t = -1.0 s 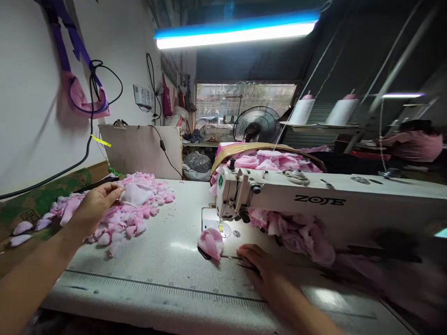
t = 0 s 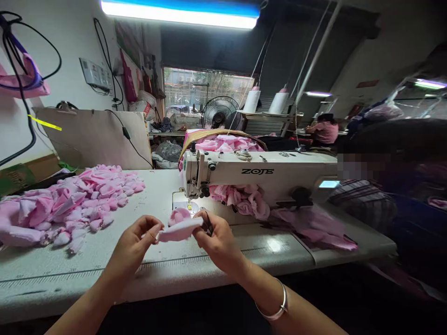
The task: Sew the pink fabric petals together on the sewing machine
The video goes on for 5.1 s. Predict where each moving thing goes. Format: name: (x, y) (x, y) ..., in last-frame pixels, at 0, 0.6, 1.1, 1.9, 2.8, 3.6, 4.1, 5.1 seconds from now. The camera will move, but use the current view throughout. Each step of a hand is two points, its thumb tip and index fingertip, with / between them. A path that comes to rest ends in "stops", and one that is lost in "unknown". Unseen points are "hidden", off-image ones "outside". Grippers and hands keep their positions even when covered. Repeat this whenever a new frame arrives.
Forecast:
pale pink fabric piece: (180, 230) (179, 252) (176, 252) (174, 257) (165, 211) (181, 212) (181, 216) (182, 220)
folded pink fabric piece: (179, 216) (179, 216) (179, 216) (179, 216) (179, 216) (182, 224) (180, 229) (179, 234)
metal tweezers: (207, 222) (203, 231) (202, 234) (198, 241) (205, 229) (203, 219) stops
left hand: (163, 226)/(162, 230) (174, 244)/(175, 243) (184, 243)/(181, 243) (181, 243)/(179, 248) (171, 208)/(169, 211) (185, 220)/(188, 215) (182, 222)/(186, 218) (177, 225)/(187, 216)
right hand: (193, 228)/(196, 232) (185, 238)/(195, 243) (184, 241)/(187, 240) (187, 253)/(187, 251) (205, 233)/(196, 228) (200, 228)/(188, 226) (202, 233)/(190, 228) (203, 233)/(194, 225)

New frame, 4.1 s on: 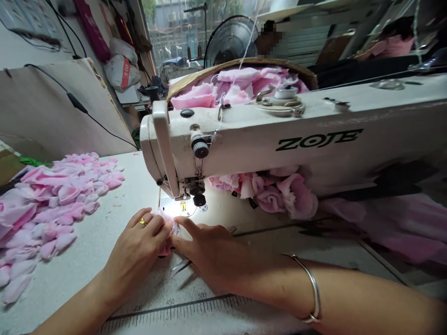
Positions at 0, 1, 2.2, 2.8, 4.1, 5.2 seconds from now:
pale pink fabric piece: (165, 226) (170, 229) (168, 209) (176, 206) (176, 215) (172, 206)
left hand: (167, 235)/(173, 226) (162, 237)/(176, 221) (172, 230)/(186, 220) (179, 223)/(188, 213) (176, 217)/(176, 216) (185, 226)/(189, 221)
right hand: (198, 251)/(180, 244) (200, 249)/(186, 238) (205, 220)/(201, 221) (210, 208)/(204, 212) (203, 240)/(193, 241) unknown

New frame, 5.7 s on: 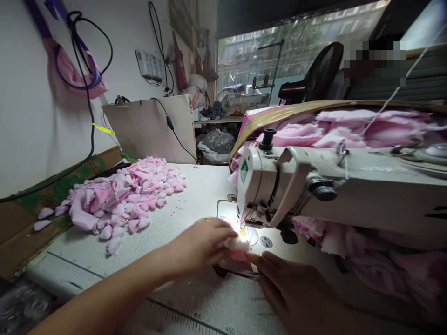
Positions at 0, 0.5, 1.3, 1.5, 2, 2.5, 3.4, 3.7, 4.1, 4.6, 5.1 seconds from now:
pale pink fabric piece: (236, 244) (234, 230) (234, 230) (234, 230) (234, 230) (234, 230) (234, 230) (234, 230) (242, 241) (238, 239) (236, 238)
small pink fabric petal: hidden (160, 194) (264, 271) (253, 258) (251, 258) (250, 257) (245, 249) (247, 250) (262, 254) (253, 247) (246, 250)
metal tweezers: (246, 274) (246, 274) (285, 265) (275, 262) (272, 265) (272, 263) (270, 263) (270, 262) (281, 251) (273, 247) (255, 239)
left hand: (230, 247)/(239, 238) (164, 203)/(164, 209) (255, 266)/(279, 265) (250, 256)/(266, 254) (262, 264)/(257, 266) (254, 255)/(253, 264) (245, 245)/(242, 251) (246, 248)/(243, 253) (249, 251)/(243, 250) (242, 247)/(236, 245) (247, 253)/(242, 247)
right hand: (262, 272)/(246, 260) (262, 268)/(251, 262) (264, 260)/(266, 269) (257, 261)/(255, 265) (251, 263)/(258, 271) (261, 258)/(264, 272) (261, 256)/(259, 257) (261, 257)/(261, 260) (280, 252)/(282, 258) (273, 251)/(276, 259) (258, 243)/(260, 245)

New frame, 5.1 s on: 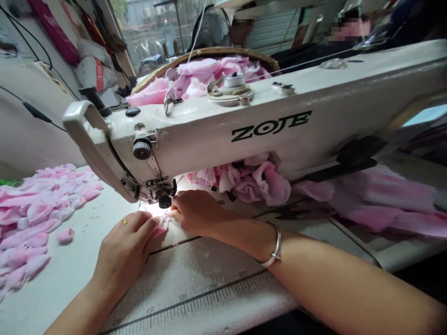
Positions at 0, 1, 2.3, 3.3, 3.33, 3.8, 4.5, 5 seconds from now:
pale pink fabric piece: (154, 218) (156, 217) (151, 211) (149, 210) (149, 210) (151, 208) stops
left hand: (161, 227)/(159, 224) (161, 227)/(165, 220) (160, 231)/(168, 219) (158, 233)/(169, 216) (158, 232)/(169, 215) (161, 226)/(165, 218) (158, 231)/(169, 215) (158, 223)/(163, 217)
right hand: (172, 212)/(177, 212) (182, 206)/(180, 205) (176, 207)/(179, 207) (177, 205)/(179, 209) (177, 205)/(179, 208) (179, 204)/(180, 205) (177, 206)/(178, 208) (183, 204)/(179, 205)

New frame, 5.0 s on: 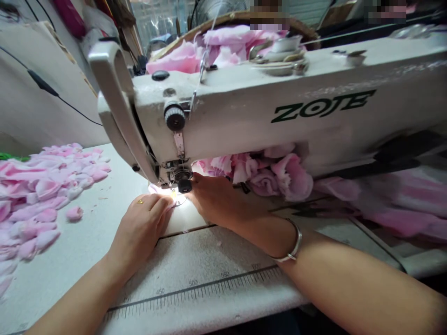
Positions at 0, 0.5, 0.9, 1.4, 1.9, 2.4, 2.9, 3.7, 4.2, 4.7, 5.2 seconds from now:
left hand: (169, 209)/(174, 203) (168, 199)/(163, 201) (167, 200)/(165, 200) (169, 203)/(168, 201) (169, 210)/(175, 202) (170, 212)/(175, 205) (168, 218)/(179, 205) (168, 200)/(167, 200) (171, 200)/(169, 204) (172, 209)/(178, 199) (166, 211)/(178, 200)
right hand: (195, 191)/(190, 192) (191, 199)/(189, 202) (193, 202)/(189, 205) (191, 204)/(189, 207) (194, 197)/(186, 197) (193, 198)/(190, 201) (196, 199)/(194, 202) (195, 196)/(193, 199) (187, 203)/(190, 207) (193, 198)/(196, 202) (197, 195)/(195, 198)

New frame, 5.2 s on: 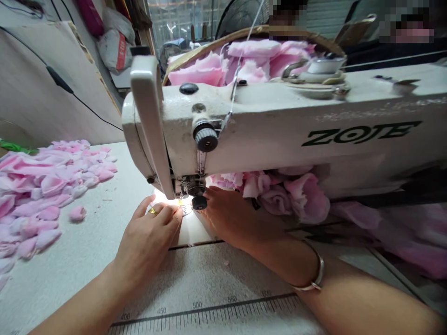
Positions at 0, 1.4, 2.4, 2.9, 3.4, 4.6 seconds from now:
pale pink fabric piece: (166, 200) (165, 199) (170, 203) (169, 210) (170, 210) (172, 215)
small pink fabric petal: hidden hidden (174, 206) (172, 214) (173, 214) (177, 222)
left hand: (171, 221)/(183, 210) (176, 219)/(185, 212) (165, 206)/(169, 209) (167, 207)/(167, 210) (163, 202)/(164, 212) (164, 220)/(180, 213)
right hand: (203, 206)/(201, 209) (202, 203)/(199, 207) (201, 206)/(201, 208) (183, 237)/(180, 243) (199, 215)/(193, 216) (200, 228)/(190, 232)

